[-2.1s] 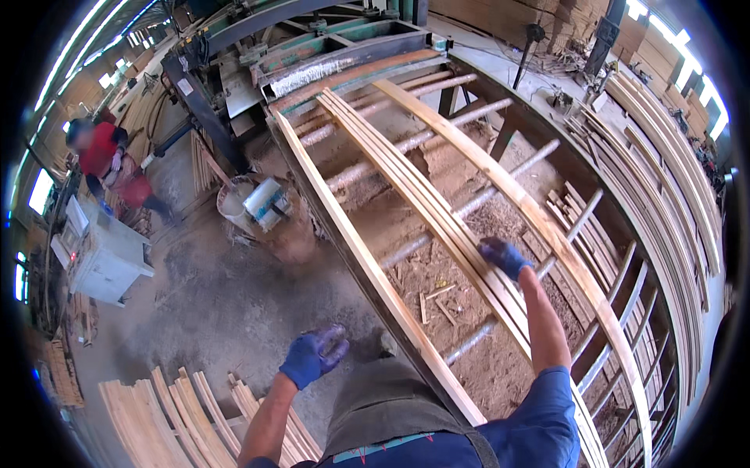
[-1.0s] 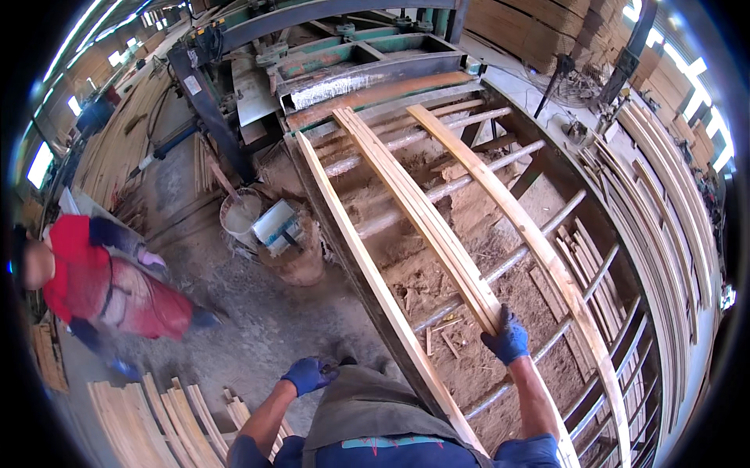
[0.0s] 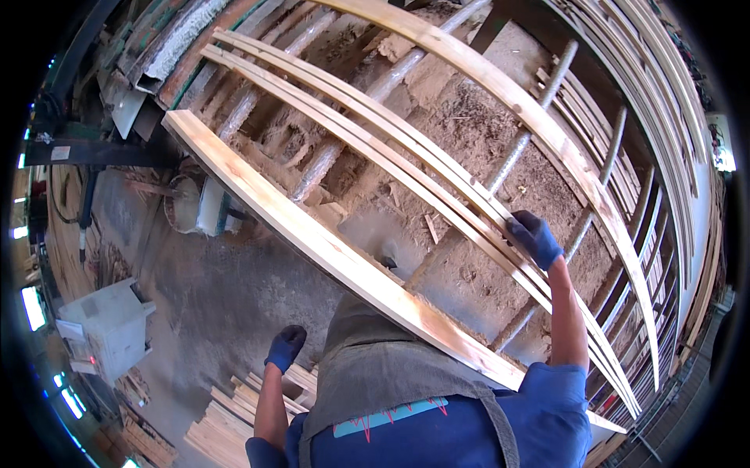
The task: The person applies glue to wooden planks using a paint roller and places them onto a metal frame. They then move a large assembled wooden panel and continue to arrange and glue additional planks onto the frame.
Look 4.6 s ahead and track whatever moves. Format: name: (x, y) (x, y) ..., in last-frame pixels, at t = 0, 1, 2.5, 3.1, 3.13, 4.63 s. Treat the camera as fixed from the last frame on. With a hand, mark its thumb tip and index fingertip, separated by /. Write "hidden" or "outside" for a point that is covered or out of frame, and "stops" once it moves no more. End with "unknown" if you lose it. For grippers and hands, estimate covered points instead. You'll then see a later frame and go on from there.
teal glue roller with box hopper: (213, 206) (213, 206) (400, 121) (204, 10) (205, 12) (607, 359)
bundle of long narrow wooden strips: (463, 205) (518, 203) stops
left hand: (303, 334)/(303, 332) (261, 327)/(269, 328) (294, 326)/(296, 329) (256, 308)/(264, 309) (256, 308)/(264, 309) (415, 414)/(415, 412)
right hand: (511, 221)/(507, 220) (289, 312)/(288, 291) (434, 159)/(441, 156) (215, 17)/(229, 19) (218, 17)/(232, 16) (599, 365)/(599, 355)

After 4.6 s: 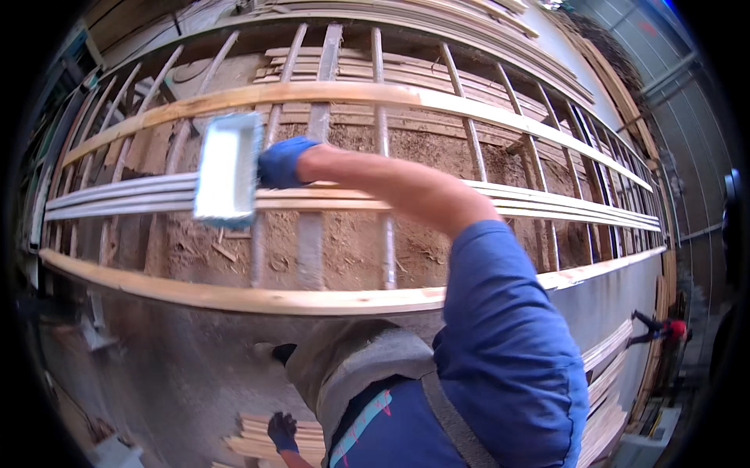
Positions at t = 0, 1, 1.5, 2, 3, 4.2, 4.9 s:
teal glue roller with box hopper: (229, 168) (590, 198) (621, 210) (638, 212) (654, 217) (660, 219) (662, 217)
bundle of long narrow wooden strips: (340, 197) (340, 197) (340, 197) (340, 197) (340, 197) (643, 222) (642, 222)
left hand: (274, 412)/(278, 411) (516, 376)/(512, 375) (561, 363)/(559, 363) (600, 326)/(596, 327) (661, 255)/(656, 251) (654, 228)/(645, 227) (661, 251)/(655, 249)
right hand: (263, 185)/(268, 178) (597, 208)/(593, 205) (623, 218)/(619, 213) (641, 218)/(638, 214) (655, 222)/(652, 219) (663, 223)/(663, 222) (663, 221)/(663, 220)

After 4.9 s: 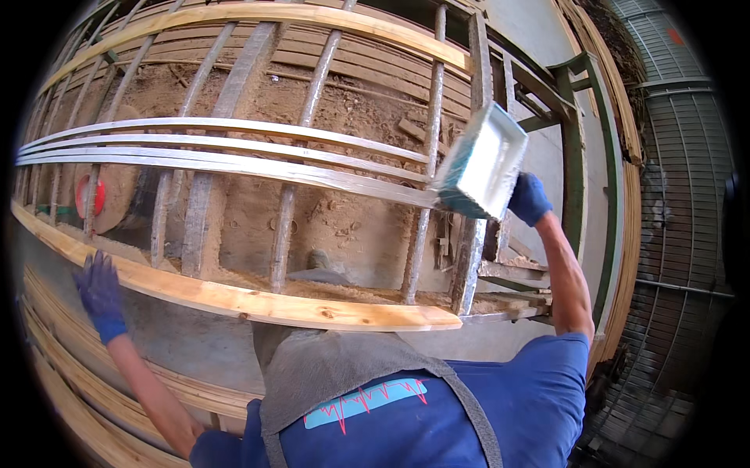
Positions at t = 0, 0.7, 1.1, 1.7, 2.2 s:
teal glue roller with box hopper: (482, 164) (487, 184) (341, 136) (78, 122) hidden
left hand: (75, 272)/(91, 253) (116, 345)/(124, 333) (171, 362)/(182, 363) (104, 362)/(112, 362) (112, 367)/(118, 364)
right hand: (494, 189)/(498, 185) (499, 205)/(501, 203) (362, 159)/(370, 154) (80, 136)/(93, 124) unknown

